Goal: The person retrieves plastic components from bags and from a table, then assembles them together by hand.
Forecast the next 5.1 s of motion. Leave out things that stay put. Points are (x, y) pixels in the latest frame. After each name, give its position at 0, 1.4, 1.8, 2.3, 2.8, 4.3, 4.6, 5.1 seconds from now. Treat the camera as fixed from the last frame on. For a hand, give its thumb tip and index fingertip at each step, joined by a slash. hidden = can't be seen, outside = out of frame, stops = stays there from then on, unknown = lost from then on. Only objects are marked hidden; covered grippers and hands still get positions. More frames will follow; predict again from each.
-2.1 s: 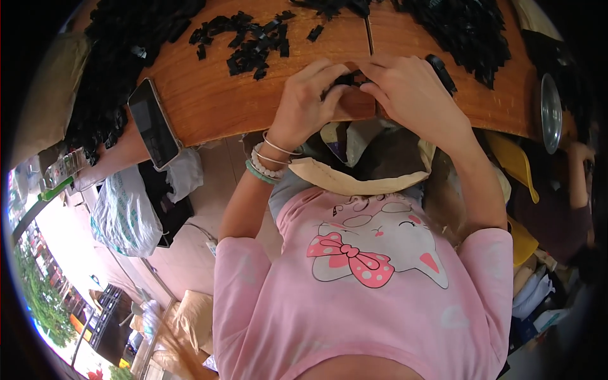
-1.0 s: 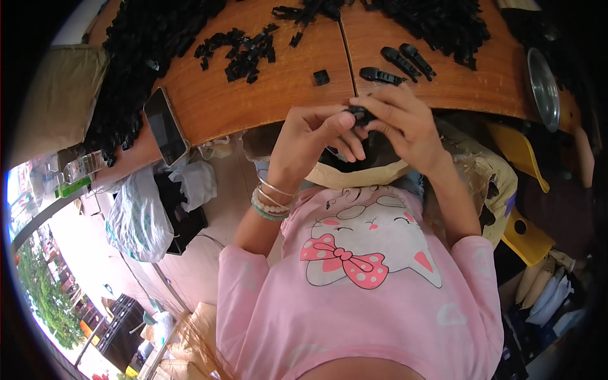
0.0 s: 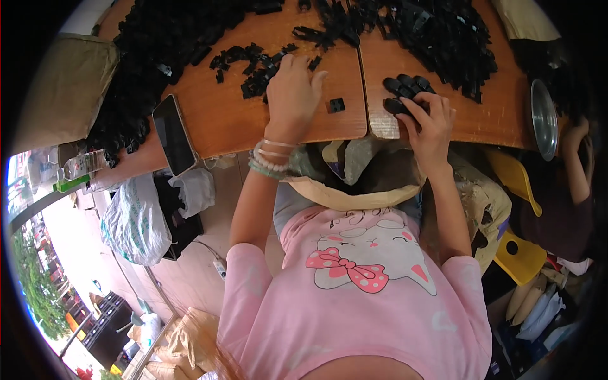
black plastic buckle lever: (399, 106) hidden hidden (405, 78) stops
black plastic buckle lever: hidden (359, 104) (356, 104) (375, 118) (406, 87) hidden hidden hidden
left hand: (319, 69)/(310, 62) (343, 116)/(343, 100) (342, 116)/(344, 100) (358, 123)/(356, 125) (337, 106)/(325, 94) (338, 115)/(337, 99) stops
right hand: (403, 117)/(405, 100) (367, 112)/(359, 94) (370, 112)/(364, 100) (382, 131)/(371, 109) (411, 97)/(410, 78) (367, 112)/(365, 93) (366, 114)/(364, 95) (369, 114)/(366, 98)

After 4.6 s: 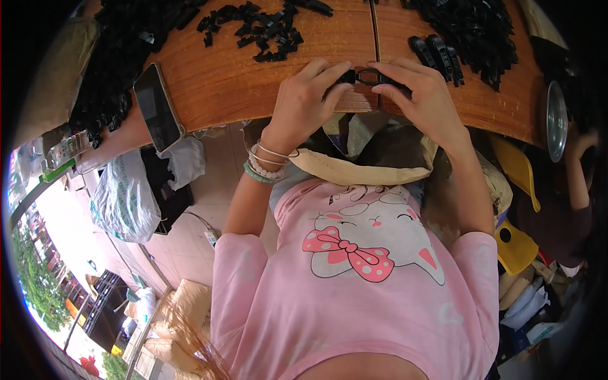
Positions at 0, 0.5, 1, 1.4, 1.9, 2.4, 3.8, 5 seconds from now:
black plastic buckle lever: (378, 79) (374, 79) (371, 80) (374, 79) (388, 107) (390, 119) (401, 111) (402, 120)
black plastic buckle base: hidden hidden hidden hidden hidden hidden (438, 109) (439, 133)
left hand: (345, 89)/(347, 67) (348, 90)/(350, 71) (350, 90)/(351, 73) (343, 87)/(346, 69) (383, 106)/(382, 125) (379, 111)/(379, 133) (386, 100)/(380, 124) (423, 137)/(413, 139)
right hand: (378, 87)/(377, 66) (382, 88)/(379, 70) (378, 87)/(379, 75) (375, 92)/(375, 77) (391, 119)/(384, 91) (392, 137)/(394, 108) (439, 118)/(445, 97) (421, 145)/(431, 124)

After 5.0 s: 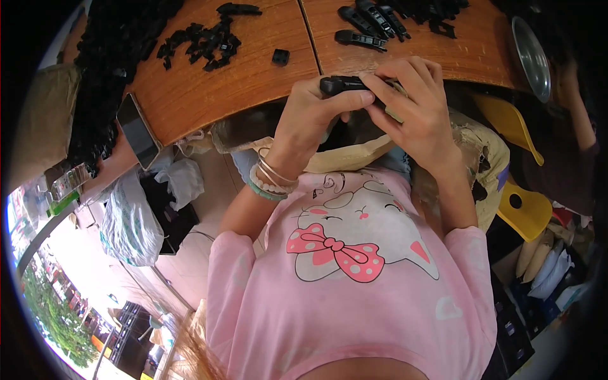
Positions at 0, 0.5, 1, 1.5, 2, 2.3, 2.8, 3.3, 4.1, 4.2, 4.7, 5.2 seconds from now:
black plastic buckle lever: (355, 20) (355, 20) (355, 20) (355, 20) (355, 20) (355, 20) (358, 23) (347, 45) (363, 52) (358, 57) hidden hidden
black plastic buckle lever: (360, 40) (360, 40) (360, 40) (362, 57) (360, 61) (353, 70) hidden hidden hidden hidden hidden hidden
black plastic buckle lever: (375, 18) (375, 18) (375, 18) (375, 18) (375, 18) (375, 18) (375, 18) (375, 18) (375, 18) (375, 18) (373, 22) (347, 42)
black plastic buckle base: (442, 28) (442, 28) (442, 28) (447, 35) (418, 69) (396, 78) hidden hidden hidden hidden hidden hidden
black plastic buckle base: hidden hidden hidden hidden hidden hidden hidden (420, 24) (396, 65) (400, 73) hidden hidden
left hand: (367, 95)/(361, 102) (329, 56)/(356, 89) (352, 71)/(340, 68) (352, 65)/(348, 46) (343, 50)/(346, 48) (369, 69)/(371, 63) (353, 37)/(343, 20) (347, 54)/(339, 38) (372, 46)/(376, 46) (386, 59)/(388, 62) (366, 21)/(370, 1) (348, 44)/(348, 30)
right hand: (373, 106)/(369, 79) (365, 107)/(373, 75) (374, 122)/(378, 98) (447, 39)/(449, 31) (394, 75)/(401, 47) (369, 90)/(371, 63) (379, 126)/(383, 102) (419, 21)/(425, 17) (380, 73)/(388, 48) (377, 78)/(383, 51) (381, 114)/(376, 95) (428, 9)/outside

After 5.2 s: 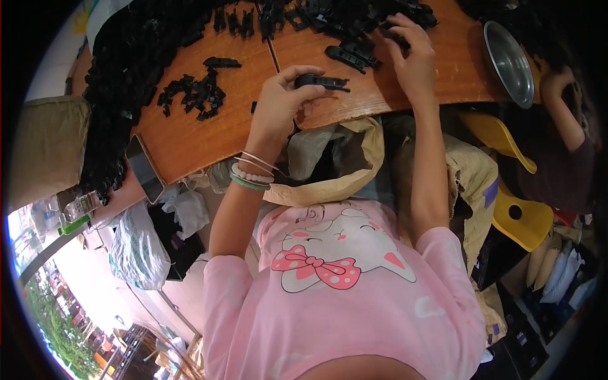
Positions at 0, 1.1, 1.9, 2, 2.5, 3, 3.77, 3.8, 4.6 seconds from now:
black plastic buckle lever: (321, 83) (321, 102) hidden hidden hidden hidden hidden hidden hidden
black plastic buckle lever: (346, 58) (346, 58) (348, 71) (338, 78) (331, 83) (343, 95) hidden hidden hidden
black plastic buckle lever: (362, 54) (362, 54) (362, 54) (362, 54) (362, 54) (362, 54) (333, 83) (329, 82) (316, 87)
black plastic buckle base: (395, 36) (359, 112) hidden hidden hidden hidden hidden hidden hidden
black plastic buckle base: hidden hidden hidden hidden (361, 86) (388, 113) hidden hidden hidden
black plastic buckle base: hidden hidden hidden hidden hidden hidden (368, 17) (374, 23) (343, 89)
left hand: (317, 87)/(318, 72) (338, 98)/(342, 97) (342, 79)/(338, 59) (343, 86)/(333, 68) (320, 77)/(328, 71) (367, 103)/(369, 105) (333, 90)/(325, 74) (326, 87)/(319, 72) (307, 77)/(309, 72)
right hand: (393, 37)/(388, 24) (340, 118)/(345, 99) (363, 17)/(362, 12) (365, 21)/(362, 15) (349, 95)/(349, 71) (367, 113)/(367, 88) (361, 23)/(378, 34) (362, 25)/(377, 33) (347, 103)/(340, 80)

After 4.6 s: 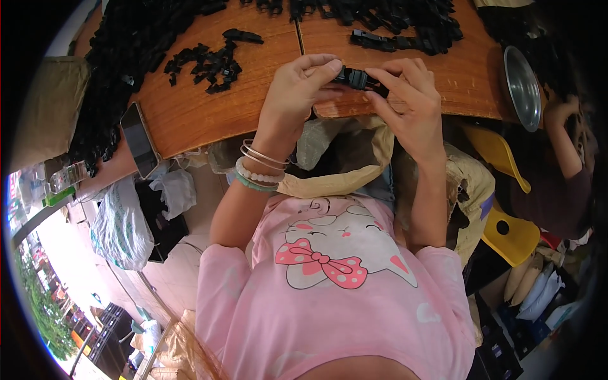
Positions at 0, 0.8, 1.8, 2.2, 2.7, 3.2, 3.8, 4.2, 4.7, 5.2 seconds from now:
round metal bowl: (523, 88) (523, 88) (523, 88) (523, 88) (525, 89) (536, 104) (511, 80) (504, 69) stops
brown paper bag: (342, 161) (342, 161) (342, 161) (342, 161) (342, 161) (334, 152) (313, 161) stops
black plastic buckle lever: (346, 76) (355, 98) hidden hidden hidden hidden hidden hidden hidden hidden
black plastic buckle base: (371, 84) (402, 117) hidden hidden hidden hidden hidden hidden hidden hidden
black plastic buckle lever: hidden hidden hidden hidden hidden hidden hidden hidden (338, 18) (356, 61)
left hand: (337, 64)/(335, 61) (376, 106)/(377, 111) (224, 62)/(216, 47) (193, 78)/(188, 63) (288, 113)/(286, 93) (380, 163)/(388, 142) (252, 106)/(240, 96) (259, 108)/(250, 90) (244, 96)/(240, 87) (244, 101)/(240, 95)
right hand: (372, 98)/(371, 74) (379, 119)/(381, 94) (267, 23)/(257, 9) outside (532, 103)/(545, 112) (538, 139)/(537, 136) (515, 117)/(509, 112) (367, 61)/(344, 48) (328, 24)/(322, 13) (352, 72)/(347, 49)

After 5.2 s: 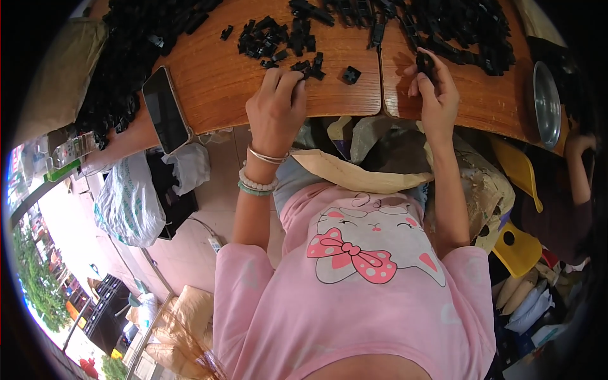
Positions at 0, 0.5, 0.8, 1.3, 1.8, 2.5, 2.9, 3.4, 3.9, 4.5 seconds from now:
small black square block: (351, 75) (351, 75) (363, 72) (354, 79) stops
black plastic buckle lever: (426, 66) (427, 67) (414, 62) (383, 79) (387, 79) (379, 80) (400, 90) (396, 117) (427, 81) hidden
small black plastic clip: hidden (288, 78) (315, 76) (361, 77) (364, 79) (367, 84) (369, 87) hidden hidden hidden
left hand: (301, 81)/(298, 74) (308, 81)/(300, 79) (359, 79)/(356, 77) (359, 89)/(352, 74) (358, 90)/(357, 75) (359, 90)/(361, 74) (355, 86)/(350, 76) (393, 122)/(398, 129) (356, 93)/(350, 84) (309, 83)/(300, 73)
right hand: (420, 75)/(418, 51) (421, 76)/(418, 52) (415, 71)/(412, 53) (385, 90)/(382, 67) (393, 89)/(385, 68) (386, 90)/(382, 74) (400, 104)/(390, 81) (410, 125)/(396, 101) (426, 96)/(423, 77) (417, 42)/(421, 30)

